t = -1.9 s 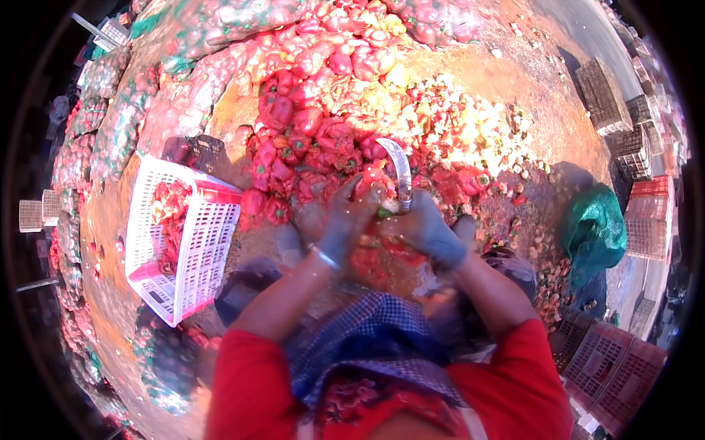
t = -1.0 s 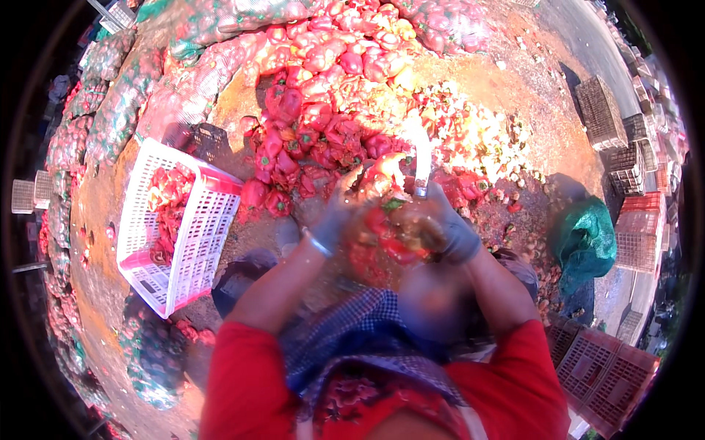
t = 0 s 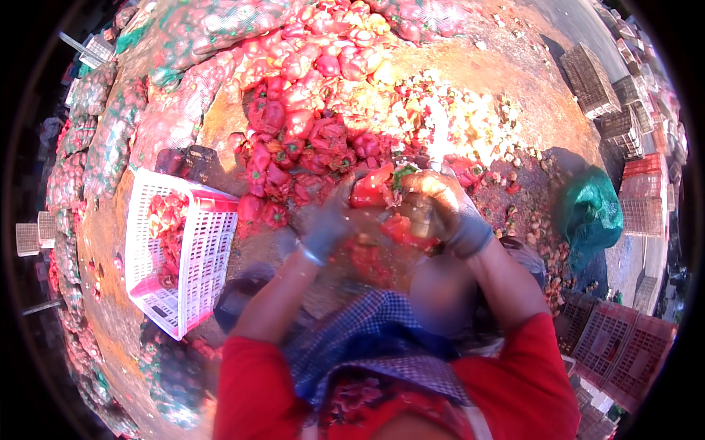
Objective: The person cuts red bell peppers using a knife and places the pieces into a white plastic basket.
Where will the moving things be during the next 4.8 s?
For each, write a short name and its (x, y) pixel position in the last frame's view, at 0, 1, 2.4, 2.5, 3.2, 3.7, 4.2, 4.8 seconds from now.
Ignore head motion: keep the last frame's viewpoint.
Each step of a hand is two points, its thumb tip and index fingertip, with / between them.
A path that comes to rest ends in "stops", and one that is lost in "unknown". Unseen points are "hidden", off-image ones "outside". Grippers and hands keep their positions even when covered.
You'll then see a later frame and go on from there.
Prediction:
curved knife: (439, 141) (393, 152) (446, 118) (447, 118) (467, 140) (411, 150) (395, 157) (412, 148)
split red bell pepper: (383, 196) (336, 184) (151, 220) (166, 224) hidden hidden hidden hidden
small red bell pepper: (274, 214) (274, 214) (274, 214) (274, 214) (279, 199) (349, 145) (369, 172) (356, 175)
left hand: (380, 208)/(376, 174) (315, 192)/(314, 171) (154, 218)/(161, 210) (189, 205)/(196, 201) (296, 199)/(282, 202) (350, 158)/(341, 138) (378, 192)/(371, 163) (358, 185)/(349, 165)
right hand: (413, 181)/(399, 180) (381, 192)/(377, 185) (423, 141)/(424, 133) (422, 144)/(422, 139) (433, 168)/(438, 166) (394, 184)/(396, 160) (385, 205)/(389, 163) (389, 192)/(383, 166)

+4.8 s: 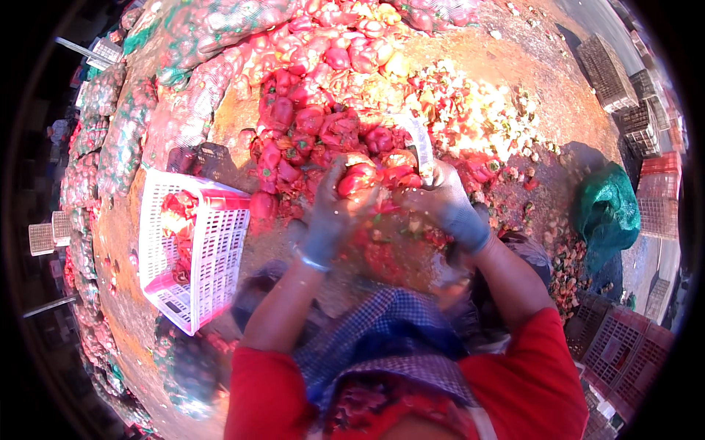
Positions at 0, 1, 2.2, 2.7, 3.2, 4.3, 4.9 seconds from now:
curved knife: (423, 148) (460, 99) (417, 160) (522, 117) (508, 131) (414, 139) (408, 150)
small red bell pepper: (361, 180) (416, 99) hidden hidden hidden hidden hidden
red bell pepper with thin stem: (324, 183) (324, 183) (324, 183) (324, 183) (343, 171) (376, 169) (358, 156)
left hand: (368, 186)/(358, 165) (299, 152)/(282, 150) (335, 186)/(342, 188) (288, 165)/(289, 164) (350, 172)/(347, 167) (376, 175)/(357, 129) (356, 169)/(343, 137)
right hand: (398, 196)/(393, 167) (413, 106)/(396, 102) (407, 205)/(403, 194) (497, 143)/(498, 134) (476, 156)/(477, 142) (387, 187)/(387, 152) (397, 181)/(404, 155)

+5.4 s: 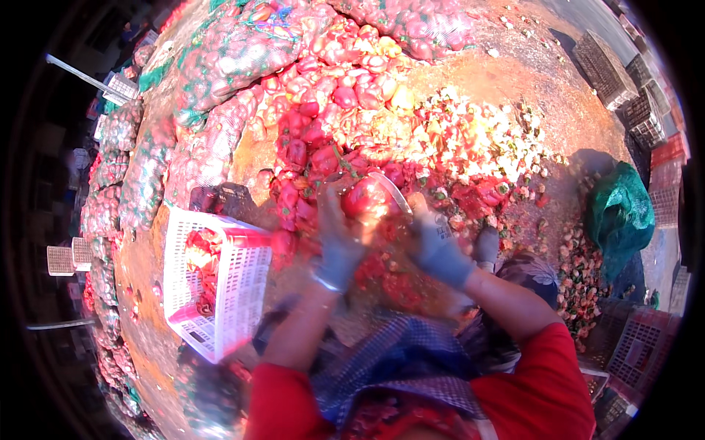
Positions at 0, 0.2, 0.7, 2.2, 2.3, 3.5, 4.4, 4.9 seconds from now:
curved knife: (395, 195) (393, 195) (386, 216) (399, 192) (395, 193) (392, 181) (407, 178) (390, 189)
red bell pepper with thin stem: (368, 201) (368, 200) (332, 182) (372, 219) (371, 219) (372, 221) (378, 225) (372, 228)
left hand: (367, 212)/(347, 187) (368, 211)/(348, 188) (329, 186)/(311, 177) (383, 231)/(351, 193) (383, 230)/(349, 192) (364, 221)/(356, 204) (360, 219)/(355, 209) (361, 213)/(352, 205)
right hand: (401, 227)/(411, 207) (399, 221)/(408, 202) (396, 244)/(403, 226) (390, 224)/(387, 204) (390, 224)/(386, 203) (381, 218)/(381, 207) (388, 209)/(383, 201) (384, 226)/(386, 216)

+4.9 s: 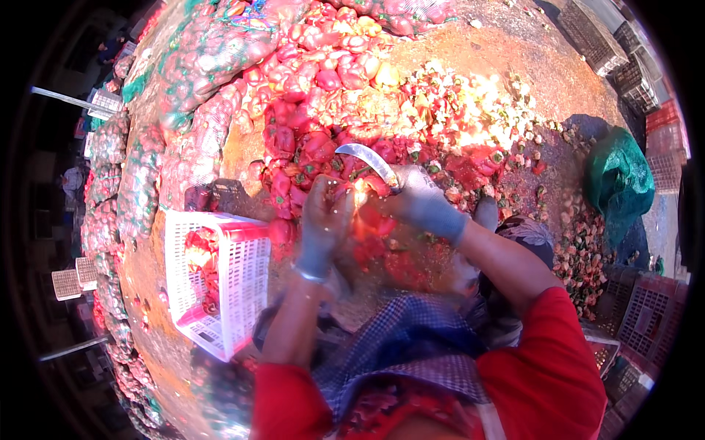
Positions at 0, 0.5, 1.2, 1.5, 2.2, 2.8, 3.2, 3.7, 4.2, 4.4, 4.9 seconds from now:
curved knife: (379, 165) (383, 166) (352, 145) (278, 157) (243, 195) (385, 146) (423, 132) (491, 105) (490, 109) (492, 107) (536, 93)
red bell pepper with thin stem: (363, 206) (355, 196) (319, 182) (266, 194) (263, 225) (364, 198) (385, 196) (204, 240) hidden hidden hidden
left hand: (352, 192)/(342, 185) (333, 195)/(323, 178) (204, 198)/(203, 205) (187, 227)/(189, 232) (246, 216)/(252, 191) (360, 199)/(365, 186) (383, 191)/(378, 184) (210, 232)/(216, 224) (351, 183)/(343, 179) (354, 184)/(352, 179) (375, 198)/(376, 192)
right hand: (376, 203)/(378, 193) (367, 201)/(371, 185) (322, 184)/(333, 171) (259, 183)/(277, 178) (264, 211)/(249, 185) (371, 199)/(370, 184) (392, 168)/(391, 163) (477, 130)/(487, 114) (460, 147)/(464, 134) (458, 146)/(465, 134) (497, 115)/(495, 115)

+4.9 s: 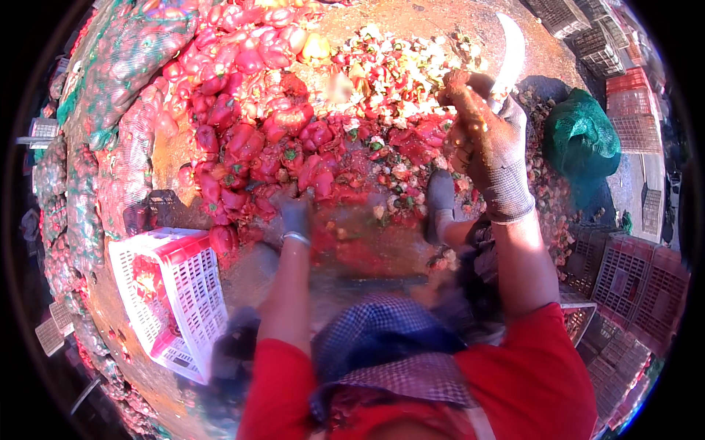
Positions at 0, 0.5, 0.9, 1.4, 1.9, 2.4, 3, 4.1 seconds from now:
curved knife: (511, 64) (554, 96) (535, 84) (520, 93) (337, 161) (325, 180) (336, 162) (343, 163)
red bell pepper with thick green stem: (316, 134) (316, 134) (323, 129) (324, 166) (279, 163) (279, 177) (266, 192) (309, 237)
left hand: (313, 189)/(313, 182) (317, 161)/(311, 150) (330, 137)/(317, 125) (336, 172)/(315, 154) (287, 180)/(254, 148) (299, 194)/(232, 178) (266, 194)/(231, 178) (303, 243)/(287, 214)
right hand: (458, 92)/(453, 90) (502, 120)/(492, 110) (494, 115)/(483, 111) (464, 126)/(462, 118) (346, 204)/(348, 183) (334, 211)/(338, 197) (328, 209)/(317, 175) (345, 223)/(325, 207)

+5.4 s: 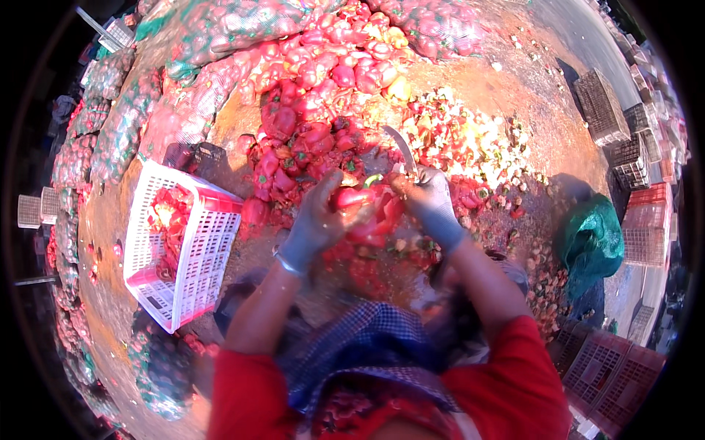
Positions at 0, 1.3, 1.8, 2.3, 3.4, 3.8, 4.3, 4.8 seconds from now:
curved knife: (405, 153) (320, 90) (368, 163) (390, 174) (397, 170) (405, 178) (506, 140) (557, 168)
red bell pepper with thick green stem: (367, 211) (257, 174) (337, 198) (360, 194) (357, 213) (321, 226) hidden hidden
left hand: (361, 207)/(344, 181) (224, 175)/(246, 152) (336, 189)/(342, 173) (369, 193)/(372, 179) (348, 171)/(346, 170) (309, 179)/(300, 179) (290, 202)/(286, 195) (380, 219)/(356, 206)
right hand: (396, 178)/(399, 186) (284, 147)/(287, 149) (355, 210)/(343, 194) (375, 224)/(378, 213) (383, 229)/(372, 201) (392, 222)/(396, 213) (478, 162)/(484, 154) (515, 174)/(511, 177)

